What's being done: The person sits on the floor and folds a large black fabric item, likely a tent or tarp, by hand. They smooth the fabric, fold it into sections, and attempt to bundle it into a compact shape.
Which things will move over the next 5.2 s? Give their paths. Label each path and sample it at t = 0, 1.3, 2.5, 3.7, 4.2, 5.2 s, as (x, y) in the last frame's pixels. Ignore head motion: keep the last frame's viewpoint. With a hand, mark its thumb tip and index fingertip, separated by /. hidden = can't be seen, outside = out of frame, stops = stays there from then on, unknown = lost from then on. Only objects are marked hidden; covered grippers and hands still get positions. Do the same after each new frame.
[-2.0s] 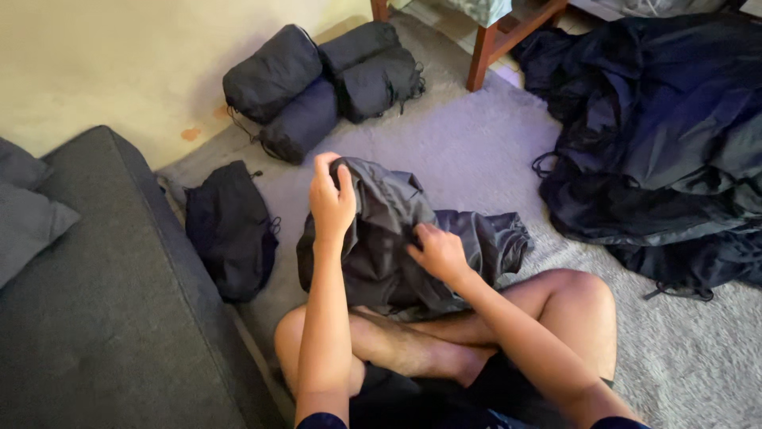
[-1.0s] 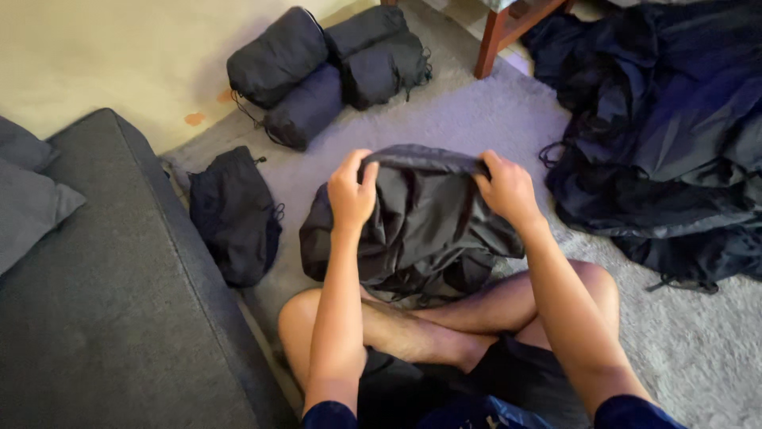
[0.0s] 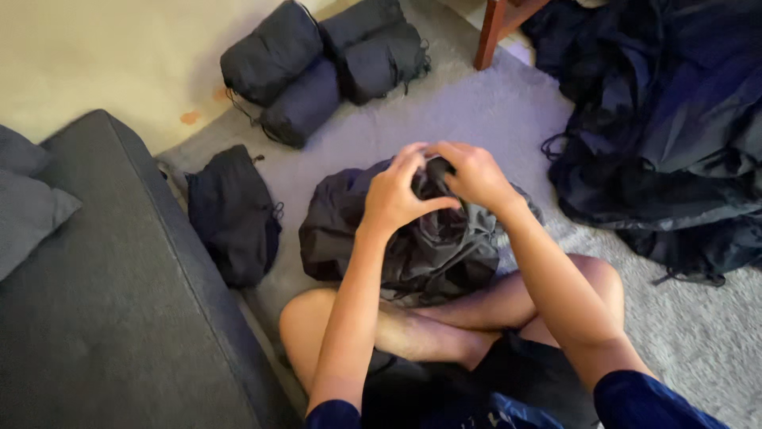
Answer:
dark grey nylon jacket: (411, 232) (407, 241) (411, 245) (423, 241) (408, 233) (421, 200)
left hand: (458, 199)/(423, 173) (487, 284)/(475, 284) (405, 193)/(400, 185) (421, 167)/(411, 155) (404, 151)/(390, 142) (430, 173)/(419, 138)
right hand: (448, 176)/(429, 153) (446, 199)/(429, 185) (421, 191)/(430, 160) (425, 154)/(417, 139) (421, 156)/(426, 128) (431, 159)/(419, 145)

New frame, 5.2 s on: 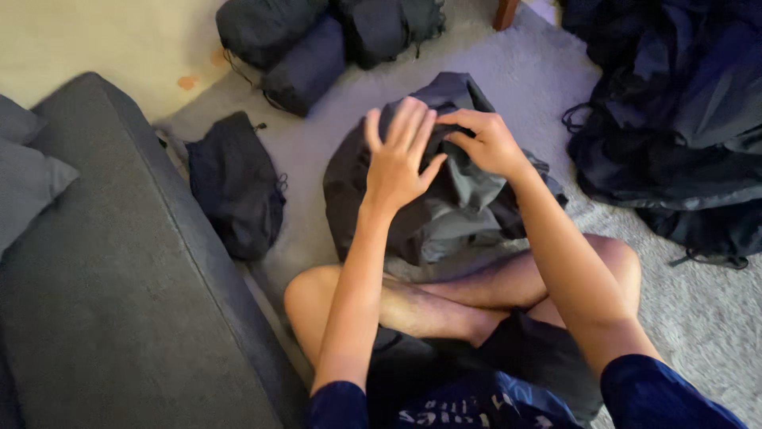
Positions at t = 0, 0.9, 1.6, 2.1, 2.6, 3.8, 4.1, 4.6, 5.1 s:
dark grey nylon jacket: (435, 179) (436, 187) (431, 190) (432, 174) (429, 188) (431, 180) (428, 152) (423, 112) (419, 113)
left hand: (445, 150)/(435, 111) (397, 137)/(403, 130) (406, 198)/(397, 179) (401, 164)/(383, 132) (423, 228)/(419, 191) (413, 221)/(432, 205) (411, 187)/(429, 169) (405, 145)/(422, 127) (386, 164)/(384, 138)
right hand: (447, 134)/(434, 118) (459, 180)/(475, 141) (483, 196)/(468, 163) (512, 152)/(510, 134) (473, 240)/(454, 185) (443, 219)/(432, 210) (439, 183)/(430, 178) (436, 141)/(421, 132) (460, 149)/(455, 120)

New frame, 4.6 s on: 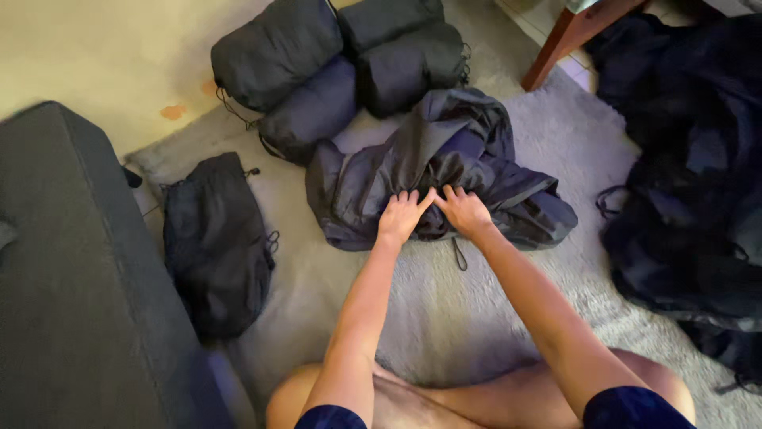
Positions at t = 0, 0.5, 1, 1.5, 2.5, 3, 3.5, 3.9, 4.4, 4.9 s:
dark grey nylon jacket: (437, 173) (436, 183) (440, 207) (449, 220) (447, 220) (452, 223) (452, 224) (454, 224) (458, 242) (464, 245)
left hand: (415, 206)/(434, 190) (393, 233)/(394, 206) (387, 253)/(387, 239) (415, 282)/(391, 261) (410, 273)/(382, 259) (425, 308)/(439, 272) (443, 292)/(428, 272) (414, 263)/(404, 234) (418, 264)/(410, 248) (443, 241)/(420, 247)
right hand: (449, 206)/(432, 193) (480, 230)/(476, 195) (497, 248)/(494, 227) (459, 264)/(442, 243) (456, 322)/(460, 293) (417, 279)/(435, 241) (458, 273)/(443, 256) (447, 307)/(440, 301) (498, 317)/(491, 316) (447, 304)/(463, 285)

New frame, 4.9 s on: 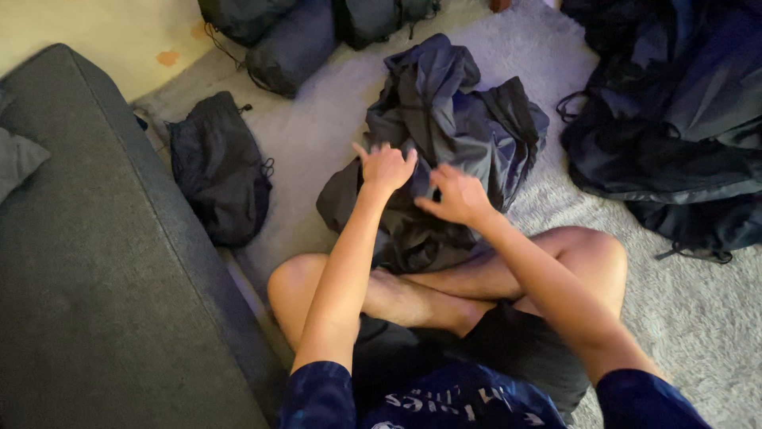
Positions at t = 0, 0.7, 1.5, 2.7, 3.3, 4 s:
dark grey nylon jacket: (435, 153) (428, 156) (424, 147) (408, 143) stops
left hand: (416, 151)/(398, 163) (382, 159)/(363, 172) (346, 120)/(345, 125) (417, 226)/(404, 220) (416, 222)/(396, 202) (390, 219)/(379, 214)
right hand: (420, 204)/(434, 187) (415, 220)/(411, 194) (396, 216)/(394, 171) (426, 220)/(430, 192) (401, 195)/(397, 190) (401, 248)/(396, 236)

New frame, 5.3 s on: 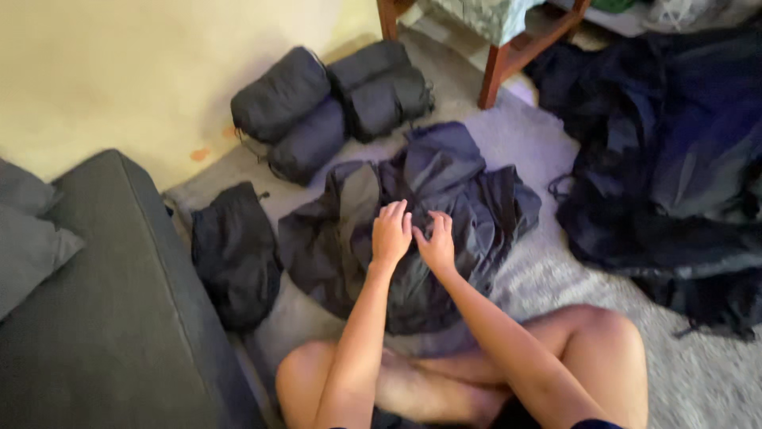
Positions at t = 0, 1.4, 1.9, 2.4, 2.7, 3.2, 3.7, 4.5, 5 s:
left hand: (409, 213)/(406, 199) (363, 201)/(361, 199) (353, 187)/(354, 195) (353, 215)/(318, 210) (377, 252)/(359, 257) (371, 259)/(362, 257) (383, 273)/(367, 263) (438, 322)/(433, 279) (420, 303)/(419, 286)
right hand: (414, 228)/(429, 211) (390, 185)/(419, 160) (358, 202)/(355, 169) (375, 239)/(376, 230) (386, 287)/(379, 263) (390, 316)/(387, 287) (409, 330)/(394, 301) (440, 329)/(438, 301) (466, 306)/(458, 278)

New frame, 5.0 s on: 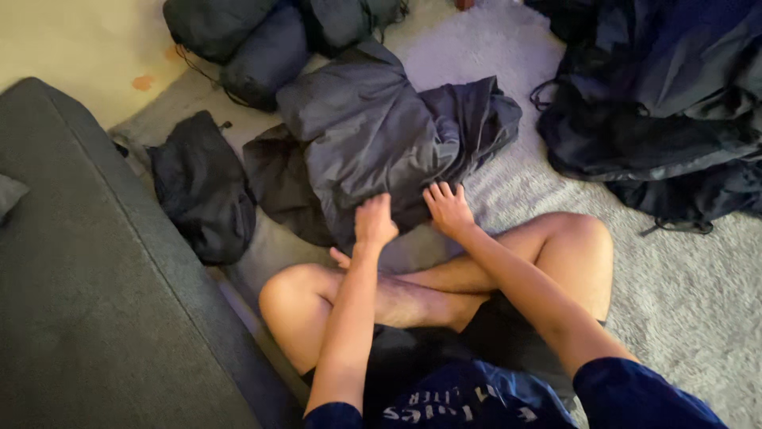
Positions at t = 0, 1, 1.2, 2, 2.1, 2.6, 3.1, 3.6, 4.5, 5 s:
dark grey nylon jacket: (375, 143) (371, 139) (373, 136) (371, 143) (376, 144) (376, 147) (372, 152) (378, 156) (381, 154) (372, 161)
left hand: (388, 219)/(386, 203) (418, 173)/(414, 162) (408, 173)/(405, 159) (411, 199)/(416, 177) (405, 199)/(411, 183) (434, 205)/(436, 182) (466, 217)/(454, 178) (504, 182)/(481, 151) (516, 180)/(518, 174) (466, 156)/(451, 127)
right hand: (434, 220)/(425, 192) (445, 175)/(462, 158) (416, 196)/(437, 161) (470, 178)/(466, 176) (487, 161)/(488, 160) (452, 163)/(471, 138) (450, 185)/(462, 160) (510, 154)/(536, 132) (545, 158)/(546, 140) (477, 129)/(472, 120)

